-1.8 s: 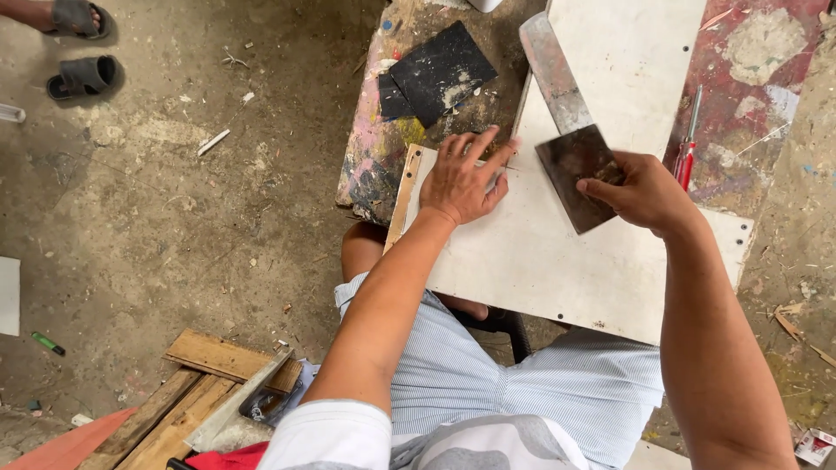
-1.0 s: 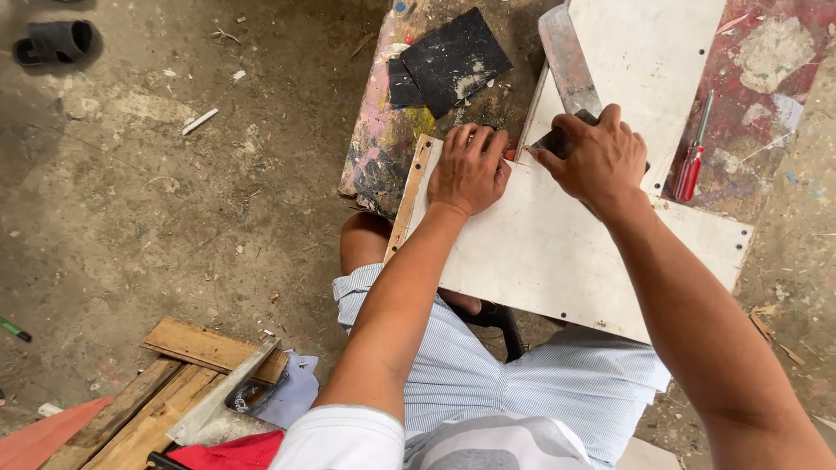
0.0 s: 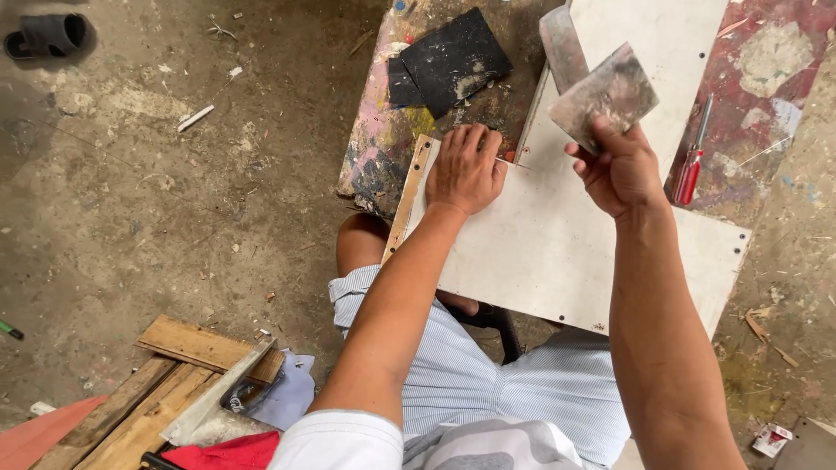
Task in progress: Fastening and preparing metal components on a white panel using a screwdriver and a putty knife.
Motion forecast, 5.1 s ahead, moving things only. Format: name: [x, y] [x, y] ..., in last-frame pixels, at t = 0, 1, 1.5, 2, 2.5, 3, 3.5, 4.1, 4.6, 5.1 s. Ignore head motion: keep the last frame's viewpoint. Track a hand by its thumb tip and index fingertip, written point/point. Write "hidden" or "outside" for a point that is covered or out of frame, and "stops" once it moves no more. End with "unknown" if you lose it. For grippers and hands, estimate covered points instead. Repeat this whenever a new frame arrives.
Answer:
stained flat metal scraper plate: [604, 98] [545, 86] [531, 88] [533, 88] [529, 89] [541, 100] [566, 201] [539, 195] [532, 195] [593, 190]
left hand: [496, 160]/[493, 150] [527, 131]/[510, 115] [518, 134]/[504, 125] [520, 132]/[507, 123] [520, 135]/[506, 125] [513, 139]/[502, 119] [531, 184]/[524, 198] [521, 175]/[519, 184] [521, 172]/[515, 179] [512, 151]/[510, 142]
right hand: [597, 122]/[603, 115] [542, 136]/[581, 105] [534, 140]/[573, 97] [537, 136]/[569, 99] [537, 137]/[568, 97] [578, 108]/[576, 122] [558, 191]/[564, 184] [549, 170]/[547, 177] [544, 177]/[536, 181] [615, 171]/[614, 181]

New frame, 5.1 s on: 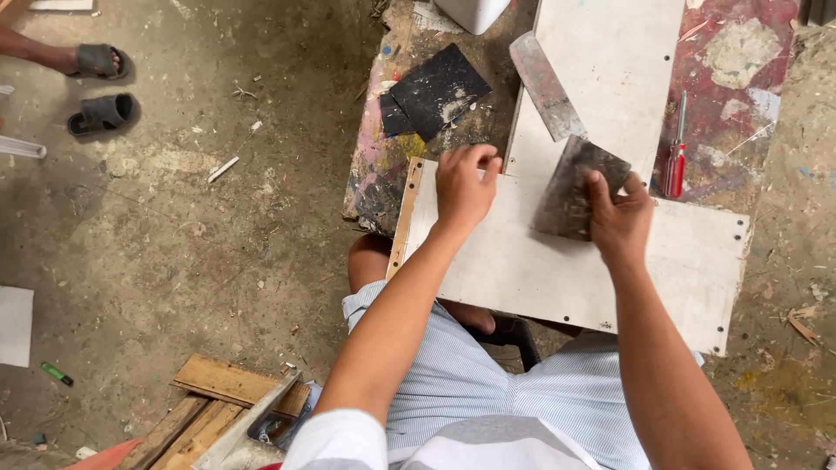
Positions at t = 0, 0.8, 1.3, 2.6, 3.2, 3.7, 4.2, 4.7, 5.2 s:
stained flat metal scraper plate: [577, 189] [591, 191] [555, 193] [539, 197] [543, 200] [570, 212] [571, 223] stops
left hand: [497, 162]/[493, 154] [493, 142]/[485, 146] [466, 156]/[457, 164] [467, 151]/[457, 163] [466, 153]/[457, 164] [486, 168]/[489, 159] [484, 157]/[474, 137] [484, 144]/[479, 144] [508, 155]/[513, 149]
right hand: [594, 169]/[596, 179] [618, 172]/[625, 178] [545, 170]/[561, 155] [529, 178]/[550, 174] [538, 178]/[559, 173] [596, 176]/[601, 181] [587, 193]/[602, 187] stops

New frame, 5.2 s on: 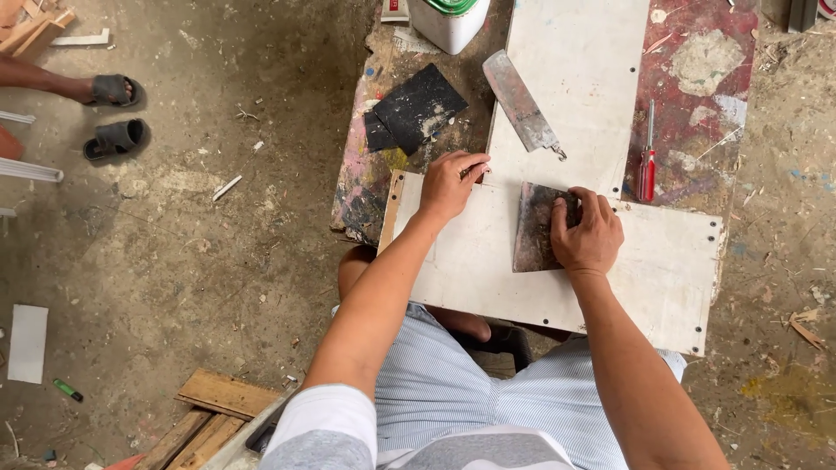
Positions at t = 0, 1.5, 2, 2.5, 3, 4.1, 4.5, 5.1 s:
red-handled screwdriver: [649, 154] [680, 152] [563, 159] [531, 154] [502, 140] [498, 138] [506, 146] [509, 147]
right hand: [559, 203]/[570, 193] [683, 173]/[680, 178] [576, 166]/[587, 151] [545, 154]/[545, 142] [518, 140]/[485, 118] [492, 135]/[493, 117] [502, 147]/[508, 134] [495, 141]/[519, 130]

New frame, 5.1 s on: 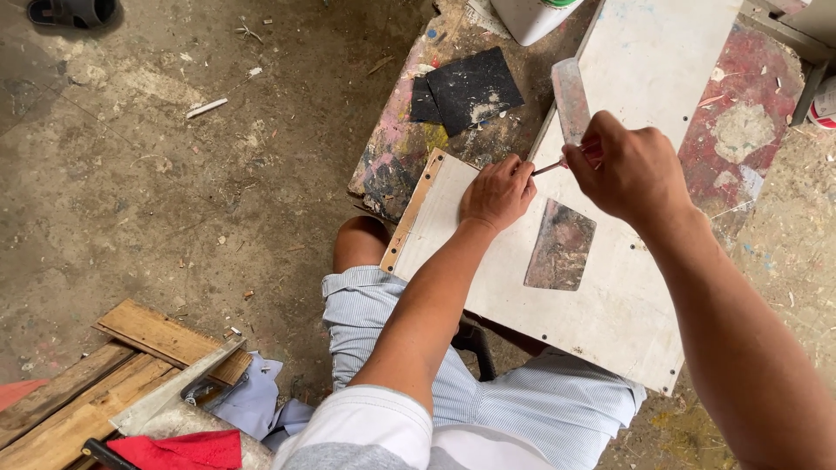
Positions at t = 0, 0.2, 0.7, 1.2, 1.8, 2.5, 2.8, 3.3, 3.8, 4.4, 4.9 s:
right hand: [566, 151]/[593, 147] [569, 155]/[578, 127] [574, 162]/[572, 147] [576, 156]/[594, 151] [571, 143]/[615, 163] [575, 143]/[618, 167] [582, 158]/[608, 153] [569, 149]/[604, 163] [563, 166]/[591, 146] [576, 169]/[575, 156] [569, 170]/[565, 161]

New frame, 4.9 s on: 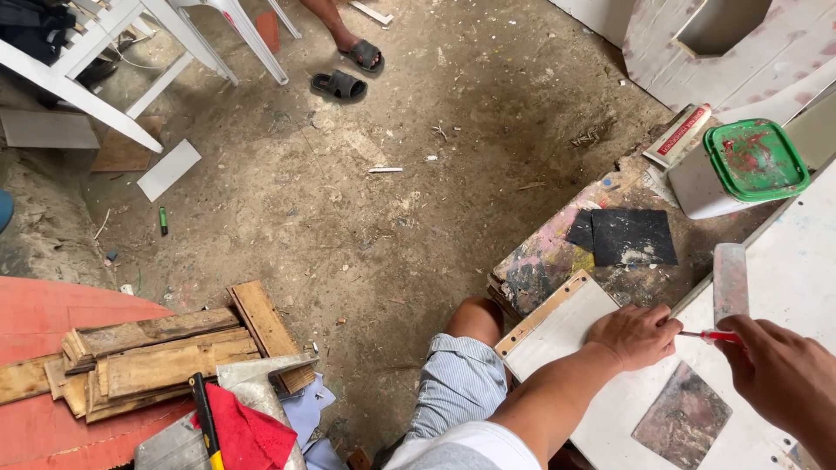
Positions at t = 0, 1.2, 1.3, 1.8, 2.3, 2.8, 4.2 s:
red-handled screwdriver: [715, 336] [722, 342] [720, 336] [726, 338] [717, 345] [724, 346] [732, 340]
right hand: [723, 343]/[720, 332] [720, 339]/[751, 354] [714, 349]/[736, 318] [736, 337]/[760, 328] [723, 361]/[716, 343] [707, 349]/[738, 328] [766, 382]/[727, 329]

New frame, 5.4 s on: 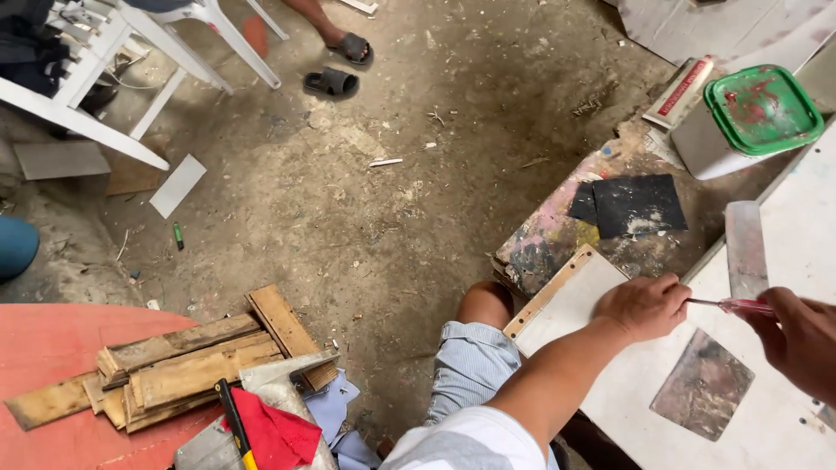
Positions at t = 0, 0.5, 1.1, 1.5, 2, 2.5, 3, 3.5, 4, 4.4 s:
red-handled screwdriver: [731, 304] [722, 300] [720, 297] [732, 298] [725, 307] [715, 300] [723, 297] [721, 307] [722, 304] [735, 304]
right hand: [740, 310]/[761, 315] [730, 311]/[733, 293] [728, 305]/[732, 290] [729, 310]/[752, 278] [731, 291]/[750, 321] [729, 315]/[716, 288] [729, 277]/[755, 316] [721, 316]/[735, 308] [738, 318]/[732, 304] [732, 302]/[750, 283]

